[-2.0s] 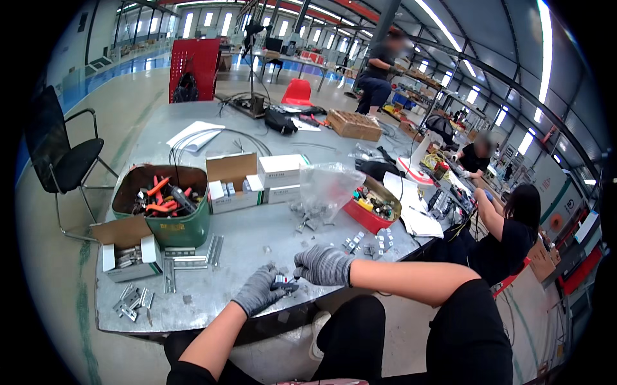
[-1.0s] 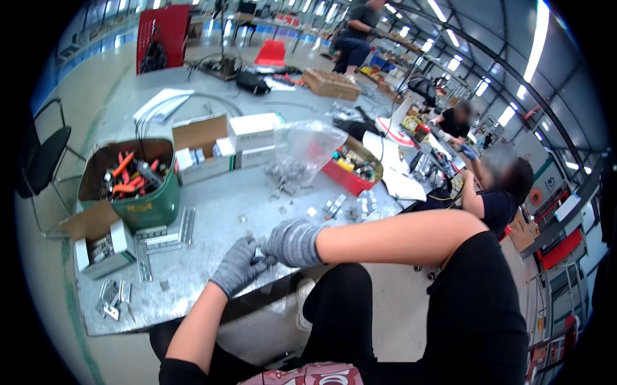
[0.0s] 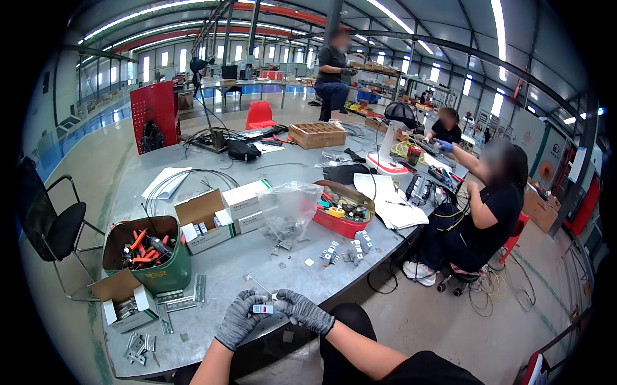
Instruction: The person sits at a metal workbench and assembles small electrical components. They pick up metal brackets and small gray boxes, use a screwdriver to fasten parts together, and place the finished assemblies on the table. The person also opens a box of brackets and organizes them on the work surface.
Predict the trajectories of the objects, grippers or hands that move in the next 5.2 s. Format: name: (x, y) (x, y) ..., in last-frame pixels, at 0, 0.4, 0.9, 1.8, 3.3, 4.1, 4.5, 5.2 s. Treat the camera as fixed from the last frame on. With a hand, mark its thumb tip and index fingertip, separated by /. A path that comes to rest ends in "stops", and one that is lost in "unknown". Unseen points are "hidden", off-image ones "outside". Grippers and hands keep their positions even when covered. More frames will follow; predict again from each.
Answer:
screwdriver with black and white handle: (271, 295) (279, 298) (276, 300) (276, 292) (283, 280) (358, 244) (320, 275) (293, 289)
small gray fuse holder: (263, 308) (264, 307) (262, 309) (260, 300) (263, 289) (341, 251) hidden hidden
left hand: (264, 314)/(263, 299) (269, 315)/(260, 294) (267, 317)/(254, 295) (256, 307)/(250, 289) (259, 311)/(250, 283) (345, 363)/(350, 350) (374, 361)/(372, 350) (135, 347)/(128, 341)
right hand: (273, 307)/(272, 301) (270, 315)/(272, 294) (270, 316)/(271, 297) (271, 303)/(271, 291) (270, 293)/(276, 281) (354, 249)/(359, 239) (313, 282)/(316, 268) (291, 297)/(288, 287)

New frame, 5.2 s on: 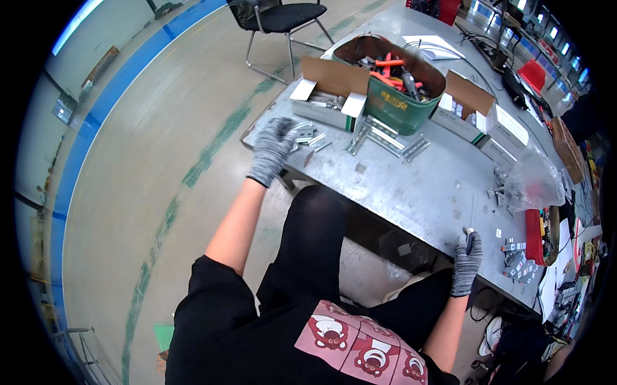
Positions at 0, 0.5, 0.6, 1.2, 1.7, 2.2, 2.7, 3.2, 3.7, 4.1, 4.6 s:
screwdriver with black and white handle: (469, 235) (449, 221) (451, 226) (433, 193) (369, 115) (376, 118) (383, 122) (391, 125) (381, 183) (405, 195) (437, 204)
open cardboard box of metal rails: (329, 99) (311, 96) (314, 100) (329, 97) (330, 100) (336, 117) (353, 134) (332, 93) (307, 71) (320, 94) (315, 93)
left hand: (297, 133)/(296, 124) (292, 89)/(290, 79) (288, 81)/(288, 78) (293, 87)/(290, 85) (297, 105)/(293, 97) (300, 124)/(293, 108) (309, 123)/(312, 109) (296, 100)/(289, 92) (277, 78)/(269, 73) (286, 83)/(273, 81) (306, 165)/(320, 156)
right hand: (461, 238)/(468, 228) (446, 234)/(451, 224) (447, 235)/(452, 225) (419, 195)/(418, 192) (352, 119)/(376, 114) (369, 137)/(377, 120) (396, 145)/(396, 132) (382, 120)/(386, 103) (370, 171)/(371, 160) (388, 180)/(387, 173) (418, 198)/(413, 193)

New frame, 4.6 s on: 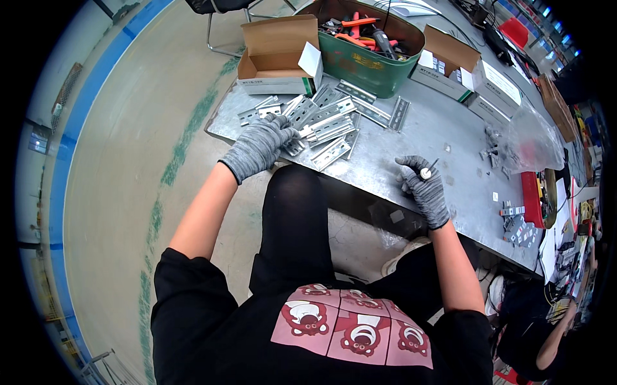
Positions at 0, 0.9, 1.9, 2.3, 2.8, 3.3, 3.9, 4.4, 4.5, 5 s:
screwdriver with black and white handle: (426, 173) (426, 172) (344, 201) (286, 162) (290, 162) (289, 162) (391, 152) (425, 165) (404, 164) (456, 162)
short slotted metal rail: (290, 141) (275, 59) (268, 73) (268, 73) (268, 73) hidden hidden hidden hidden hidden
bunch of short metal rail pieces: (261, 111) (261, 111) (262, 112) (269, 108) (250, 99) (277, 66) (272, 71) stops
short slotted metal rail: (266, 140) (266, 140) (266, 140) (266, 140) (266, 140) (266, 140) (267, 141) (319, 137) (356, 147) (444, 172)
left hand: (277, 146)/(291, 133) (278, 68)/(272, 51) (272, 114)/(248, 104) (279, 110)/(264, 99) (256, 98)/(245, 92) (265, 61)/(265, 50) (265, 157)/(255, 135) (303, 129)/(298, 124) (337, 140)/(334, 136) (320, 135)/(313, 120)
right hand: (404, 168)/(398, 162) (405, 168)/(401, 160) (336, 182)/(327, 167) (285, 159)/(274, 141) (286, 161)/(279, 141) (286, 159)/(279, 142) (365, 140)/(362, 127) (400, 163)/(398, 141) (383, 167)/(382, 146) (450, 166)/(453, 159)

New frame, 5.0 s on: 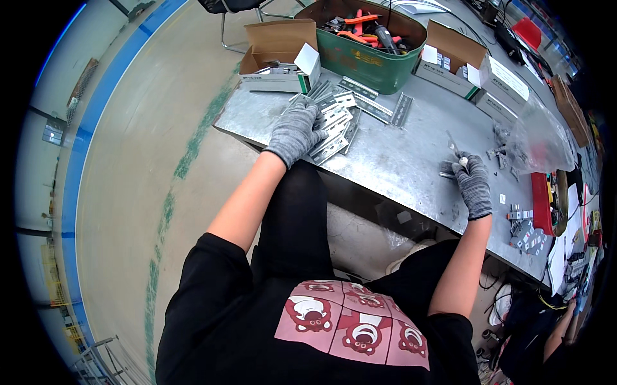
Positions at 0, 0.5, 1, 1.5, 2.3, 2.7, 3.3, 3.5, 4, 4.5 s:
screwdriver with black and white handle: (463, 161) (462, 155) (443, 155) (459, 152) (464, 153) (469, 154) (443, 151) (447, 150) (405, 154) (410, 159)
short slotted metal rail: (449, 170) (438, 171) (424, 172) (430, 174) (430, 174) (430, 174) (430, 174) (430, 174) hidden hidden
short slotted metal rail: hidden (334, 123) (327, 124) (407, 162) (398, 157) (398, 157) hidden hidden hidden hidden
short slotted metal rail: hidden hidden hidden (336, 120) (336, 120) (330, 116) (412, 148) (412, 147) hidden hidden
short slotted metal rail: hidden hidden hidden hidden (345, 137) (345, 137) (344, 139) (377, 151) (390, 153) (397, 155)
left hand: (323, 131)/(316, 116) (324, 105)/(320, 101) (327, 135)/(319, 127) (399, 172)/(394, 164) (387, 161)/(376, 142) (334, 122)/(326, 117) (347, 155)/(330, 137) (377, 167)/(361, 146) (381, 164)/(386, 152) (394, 131)/(395, 110)
right hand: (456, 165)/(460, 158) (442, 152)/(442, 139) (437, 157)/(441, 151) (447, 154)/(446, 149) (448, 151)/(446, 147) (451, 150)/(450, 146) (429, 154)/(428, 148) (431, 151)/(430, 146) (394, 156)/(392, 136) (406, 164)/(402, 149)

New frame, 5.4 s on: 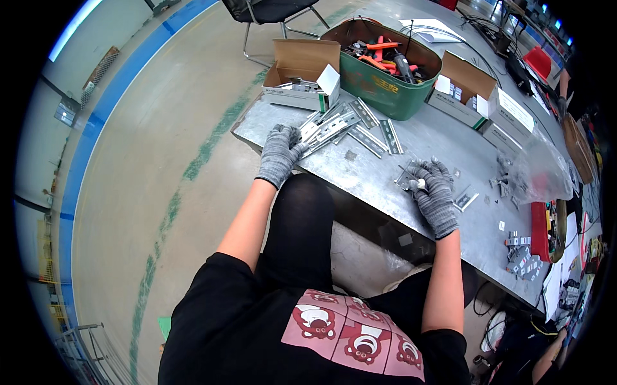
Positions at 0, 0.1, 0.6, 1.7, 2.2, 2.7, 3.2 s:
screwdriver with black and white handle: (421, 183) (432, 182) (453, 182) (467, 183) (474, 209) (478, 208) (484, 193)
short slotted metal rail: (412, 186) (412, 186) (412, 186) (412, 186) (412, 186) (412, 186) (437, 177)
short slotted metal rail: (406, 177) (406, 177) (406, 177) (406, 177) (406, 177) (406, 177) (425, 151)
bunch of long slotted metal rails: (323, 130) (327, 128) (329, 111) (320, 124) stops
left hand: (305, 143)/(296, 132) (309, 131)/(300, 123) (316, 105)/(310, 102) (299, 97)/(296, 95) (388, 153)/(390, 142) (382, 143)/(386, 127) (418, 172)/(423, 141)
right hand: (417, 183)/(415, 169) (423, 181)/(422, 166) (441, 176)/(443, 162) (453, 173)/(453, 167) (463, 206)/(464, 204) (466, 205)/(462, 205) (473, 187)/(471, 182)

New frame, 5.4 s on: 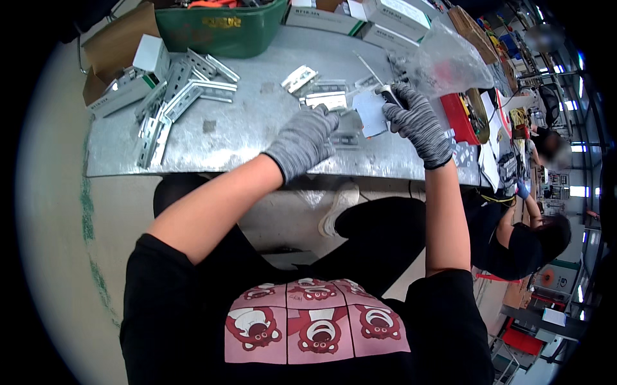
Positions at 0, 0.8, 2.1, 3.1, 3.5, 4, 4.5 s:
screwdriver with black and white handle: (386, 92) (361, 131) (401, 189) (380, 160) (412, 164) (345, 160) (354, 160)
small gray fuse holder: (369, 113) (356, 143) (353, 140) (356, 140) (351, 141) (336, 145) (342, 142)
short slotted metal rail: (345, 131) (337, 148) (334, 143) (337, 141) (333, 141) (324, 148) (327, 148)
left hand: (331, 151)/(329, 130) (336, 151)/(345, 129) (340, 147)/(348, 117) (339, 147)/(350, 117) (336, 149)/(343, 116) (324, 158)/(326, 133) (328, 158)/(329, 134)
right hand: (386, 108)/(380, 93) (352, 163)/(354, 117) (412, 198)/(410, 186) (394, 166)/(383, 156) (420, 176)/(417, 159) (342, 168)/(343, 135) (352, 162)/(349, 139)

